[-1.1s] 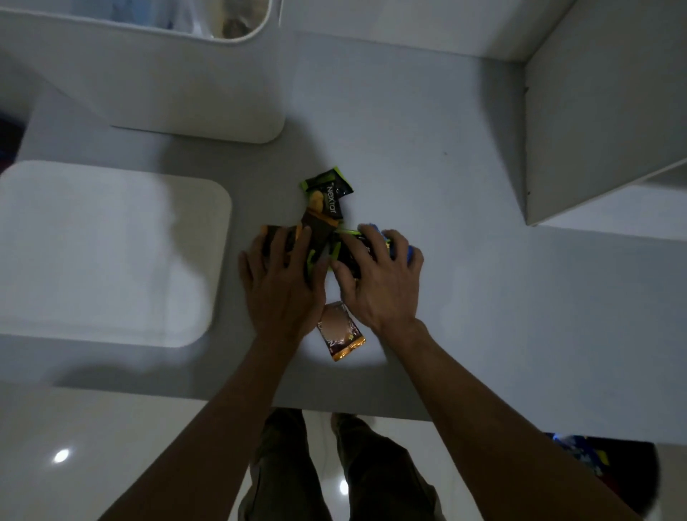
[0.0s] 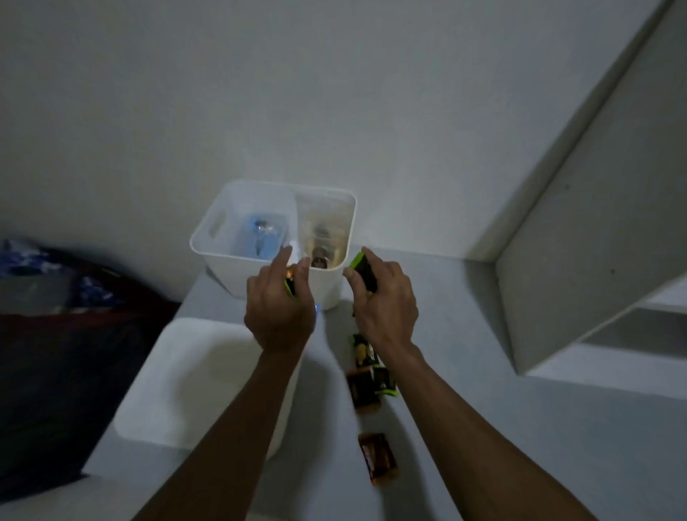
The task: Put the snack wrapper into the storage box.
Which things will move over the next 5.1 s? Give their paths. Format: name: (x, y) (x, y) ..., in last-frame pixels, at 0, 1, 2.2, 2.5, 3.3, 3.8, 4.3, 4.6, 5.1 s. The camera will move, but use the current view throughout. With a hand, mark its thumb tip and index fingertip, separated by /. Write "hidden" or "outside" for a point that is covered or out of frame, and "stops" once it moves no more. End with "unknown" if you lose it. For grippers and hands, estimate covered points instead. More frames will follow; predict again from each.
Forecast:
bunch of brown and black-green snack packets: (365, 381) (365, 381) (355, 353) (358, 351) (365, 367) (361, 351) (283, 233) (284, 223) hidden
black and green snack packet: (385, 380) (385, 380) (376, 364) (377, 353) (403, 356) (419, 354) (346, 224) (320, 216) hidden
left hand: (298, 262)/(286, 251) (280, 216)/(291, 229) (363, 353)/(361, 335) (362, 341)/(359, 337) (383, 350)/(365, 363) (370, 328)/(352, 351) (284, 191)/(277, 224) (285, 188)/(282, 217) (276, 202)/(282, 228)
right hand: (351, 270)/(364, 249) (363, 247)/(366, 237) (381, 373)/(383, 356) (376, 359)/(378, 339) (398, 353)/(407, 346) (410, 350)/(422, 336) (336, 218)/(348, 203) (311, 213)/(323, 204) (334, 224)/(342, 211)

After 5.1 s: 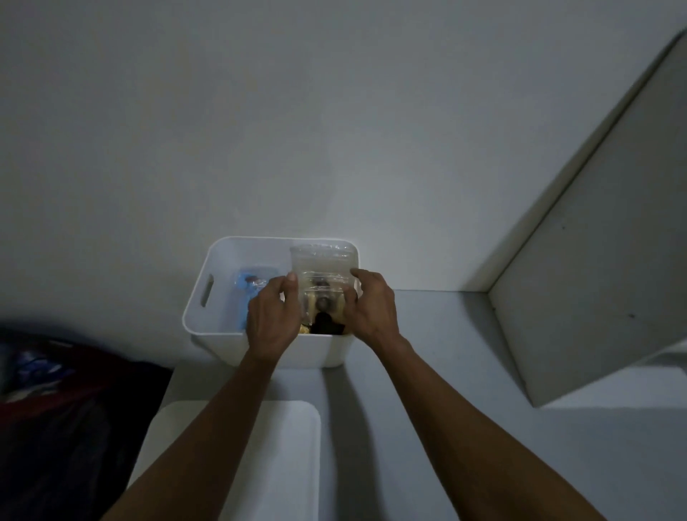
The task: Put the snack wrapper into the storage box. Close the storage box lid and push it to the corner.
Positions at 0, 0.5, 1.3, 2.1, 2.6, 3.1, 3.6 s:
white storage box lid: (225, 473) (225, 473) (225, 481) (217, 500) (218, 473) (256, 318) (278, 284)
left hand: (288, 272)/(292, 295) (300, 417)/(276, 396) (149, 495)/(116, 475) outside/(119, 492) (149, 496)/(114, 461) (198, 342)/(144, 298) (243, 294)/(195, 269)
right hand: (351, 287)/(355, 270) (370, 389)/(382, 357) (289, 492)/(322, 467) (284, 509)/(323, 489) (287, 495)/(318, 467) (316, 338)/(376, 310) (326, 287)/(367, 274)

